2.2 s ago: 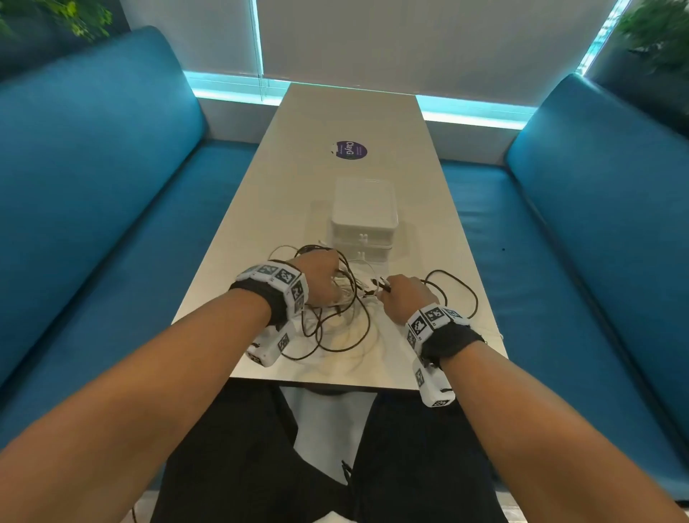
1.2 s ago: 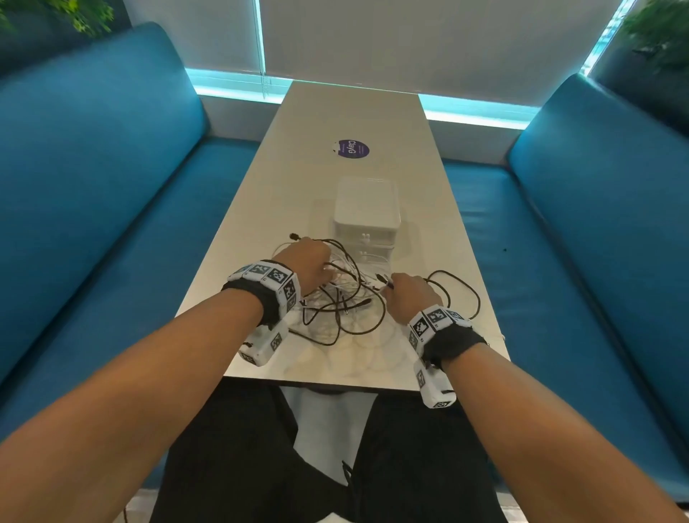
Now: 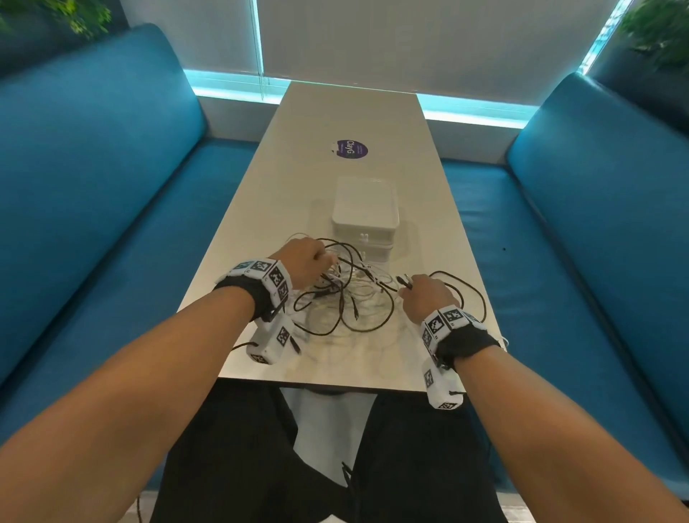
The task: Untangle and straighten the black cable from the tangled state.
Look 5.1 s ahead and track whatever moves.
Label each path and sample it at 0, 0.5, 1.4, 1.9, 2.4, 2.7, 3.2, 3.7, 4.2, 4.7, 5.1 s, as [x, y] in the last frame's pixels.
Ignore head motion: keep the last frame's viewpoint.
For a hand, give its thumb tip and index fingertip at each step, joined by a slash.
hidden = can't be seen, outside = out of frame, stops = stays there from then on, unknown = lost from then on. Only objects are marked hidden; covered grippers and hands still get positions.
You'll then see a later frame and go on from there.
tangled bunch of black and white cables: [342, 287] [334, 284] [335, 295] [335, 298] [332, 295] [332, 287] [333, 295] [326, 309] [329, 301] [320, 308] [283, 279]
black cable: [452, 289] [447, 287] [449, 287] [438, 287] [437, 290] [438, 289] [441, 289] [444, 287] [436, 288] [446, 291] [444, 300]
left hand: [334, 254]/[314, 268] [321, 245]/[317, 241] [340, 263]/[313, 262] [307, 276]/[306, 261] [321, 275]/[307, 281] [311, 237]/[314, 238] [305, 262]/[319, 240] [335, 247]/[318, 251] [336, 230]/[324, 240] [334, 245]/[329, 241] [363, 316]/[355, 308]
right hand: [403, 288]/[412, 295] [402, 288]/[410, 296] [416, 295]/[424, 300] [436, 294]/[440, 299] [444, 300]/[443, 301] [440, 301]/[440, 301] [441, 302]/[443, 301] [429, 284]/[423, 290] [426, 276]/[426, 278] [406, 282]/[397, 286] [366, 312]/[368, 317]

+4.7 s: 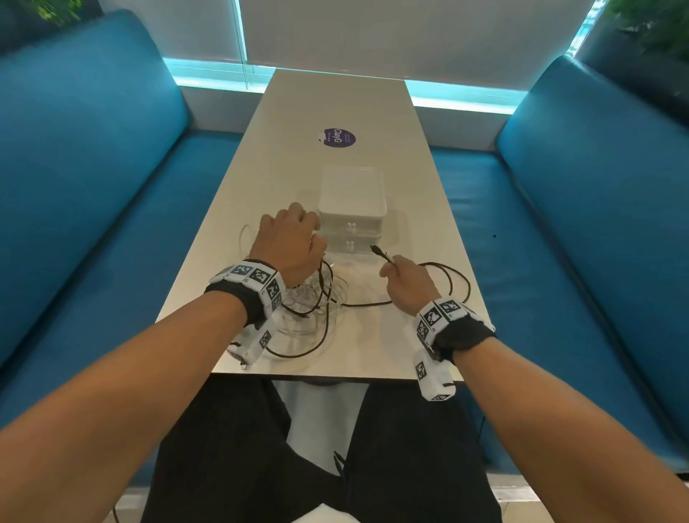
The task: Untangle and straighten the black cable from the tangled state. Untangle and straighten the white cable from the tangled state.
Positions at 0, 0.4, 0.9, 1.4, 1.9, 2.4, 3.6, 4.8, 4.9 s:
tangled bunch of black and white cables: [308, 300] [270, 272] [253, 279] [265, 276] [256, 277] [263, 278] [260, 277] [258, 284] [257, 283]
black cable: [435, 278] [433, 288] [416, 288] [436, 282] [424, 287] [454, 300] [456, 303] stops
left hand: [320, 235]/[315, 231] [352, 307]/[344, 299] [333, 287]/[331, 282] [347, 284]/[349, 285] [332, 281]/[332, 279] [350, 289]/[349, 288] [338, 268]/[336, 260] [339, 283]/[340, 287] [344, 280]/[347, 282]
right hand: [394, 271]/[386, 275] [355, 302]/[357, 307] [428, 282]/[432, 289] [358, 284]/[354, 291] [451, 288]/[445, 296] [359, 286]/[361, 295] [373, 284]/[374, 293] [378, 287]/[368, 297] [378, 291]/[367, 296]

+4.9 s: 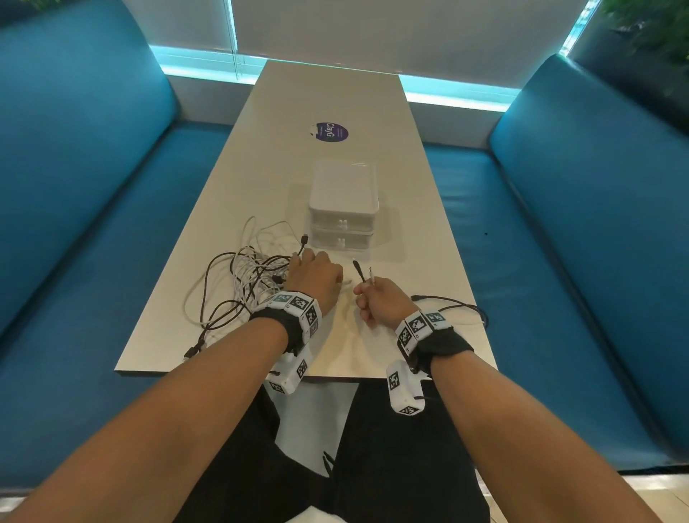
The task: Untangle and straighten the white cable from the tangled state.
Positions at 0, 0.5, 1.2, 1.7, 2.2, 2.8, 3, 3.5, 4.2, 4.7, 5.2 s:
white cable: [258, 270] [349, 275] [352, 283] [345, 280] [372, 300] [356, 292] [355, 273] [349, 280] [369, 281] [381, 258] [397, 272]
left hand: [335, 278]/[337, 280] [345, 285]/[340, 289] [345, 283]/[339, 292] [345, 292]/[340, 299] [336, 288]/[334, 293] [323, 287]/[320, 287] [333, 283]/[325, 285] [341, 290]/[338, 291] [318, 290]/[320, 293] [322, 301]/[327, 300] [334, 287]/[326, 293]
right hand: [369, 289]/[358, 295] [351, 278]/[347, 291] [366, 272]/[361, 281] [354, 254]/[351, 268] [403, 263]/[393, 272] [388, 286]/[394, 286] [381, 279]/[382, 278] [351, 277]/[356, 291] [411, 274]/[412, 274] [349, 282]/[350, 249] [361, 292]/[365, 300]

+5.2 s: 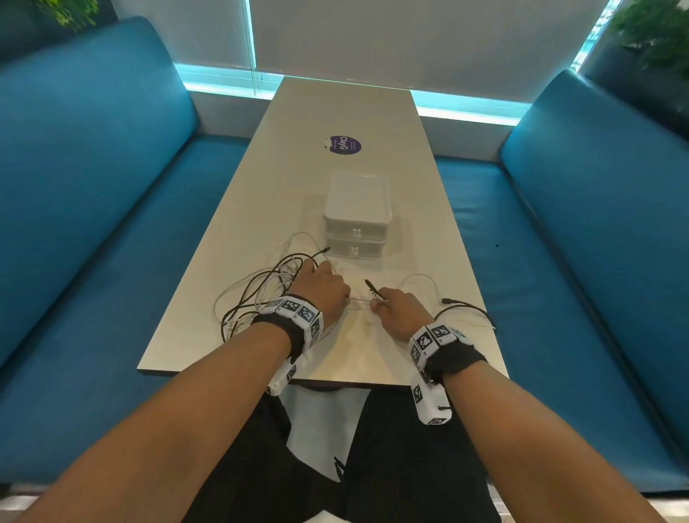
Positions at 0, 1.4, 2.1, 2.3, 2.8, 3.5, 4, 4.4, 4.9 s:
white cable: [409, 280] [392, 297] [400, 279] [407, 286] [427, 286] [414, 288] [405, 276] [413, 280] [409, 274]
left hand: [347, 294]/[339, 300] [333, 294]/[336, 300] [344, 297]/[343, 303] [350, 292]/[350, 298] [339, 287]/[340, 293] [341, 292]/[343, 297] [328, 292]/[338, 296] [343, 290]/[346, 299] [329, 293]/[346, 291]
right hand: [373, 300]/[377, 308] [403, 295]/[404, 301] [362, 290]/[358, 284] [362, 302]/[364, 305] [419, 291]/[418, 297] [373, 295]/[373, 303] [394, 288]/[396, 293] [360, 290]/[362, 300] [398, 284]/[391, 292]

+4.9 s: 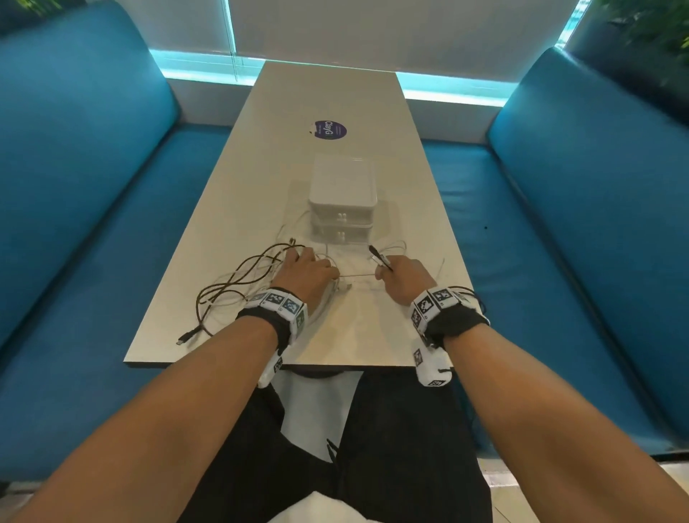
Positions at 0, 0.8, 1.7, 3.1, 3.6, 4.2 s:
black cable: [465, 292] [429, 266] [476, 301] [466, 309] [471, 312] [465, 306]
white cable: [396, 257] [468, 268] [470, 298] [428, 257] stops
left hand: [316, 278]/[334, 276] [313, 275]/[318, 264] [323, 275]/[335, 268] [342, 265]/[345, 266] [346, 269]/[342, 272] [342, 272]/[338, 268]
right hand: [385, 267]/[379, 275] [442, 285]/[438, 288] [404, 267]/[407, 275] [345, 281]/[351, 280] [345, 284]/[348, 287] [350, 281]/[346, 294]

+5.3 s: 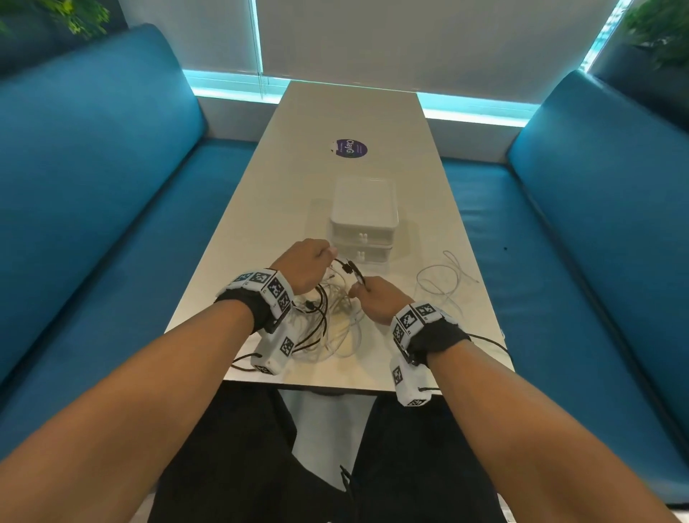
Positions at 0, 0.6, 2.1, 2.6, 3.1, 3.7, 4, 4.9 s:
tangled bunch of black and white cables: [319, 317] [288, 302] [322, 310] [333, 321] [337, 327] [336, 319] [338, 317] [353, 320]
black cable: [484, 340] [497, 346] [488, 317] [477, 310] [483, 318] [491, 312] [493, 315] [490, 319]
left hand: [333, 246]/[322, 266] [371, 282]/[367, 286] [352, 294]/[345, 292] [349, 291]/[340, 291] [340, 289]/[350, 287] [334, 290]/[336, 290] [341, 297]/[338, 292] [346, 258]/[327, 276]
right hand: [353, 287]/[346, 298] [373, 266]/[365, 286] [398, 280]/[392, 288] [373, 293]/[375, 303] [365, 288]/[366, 300] [400, 288]/[395, 299] [410, 288]/[404, 297] [405, 290]/[406, 298]

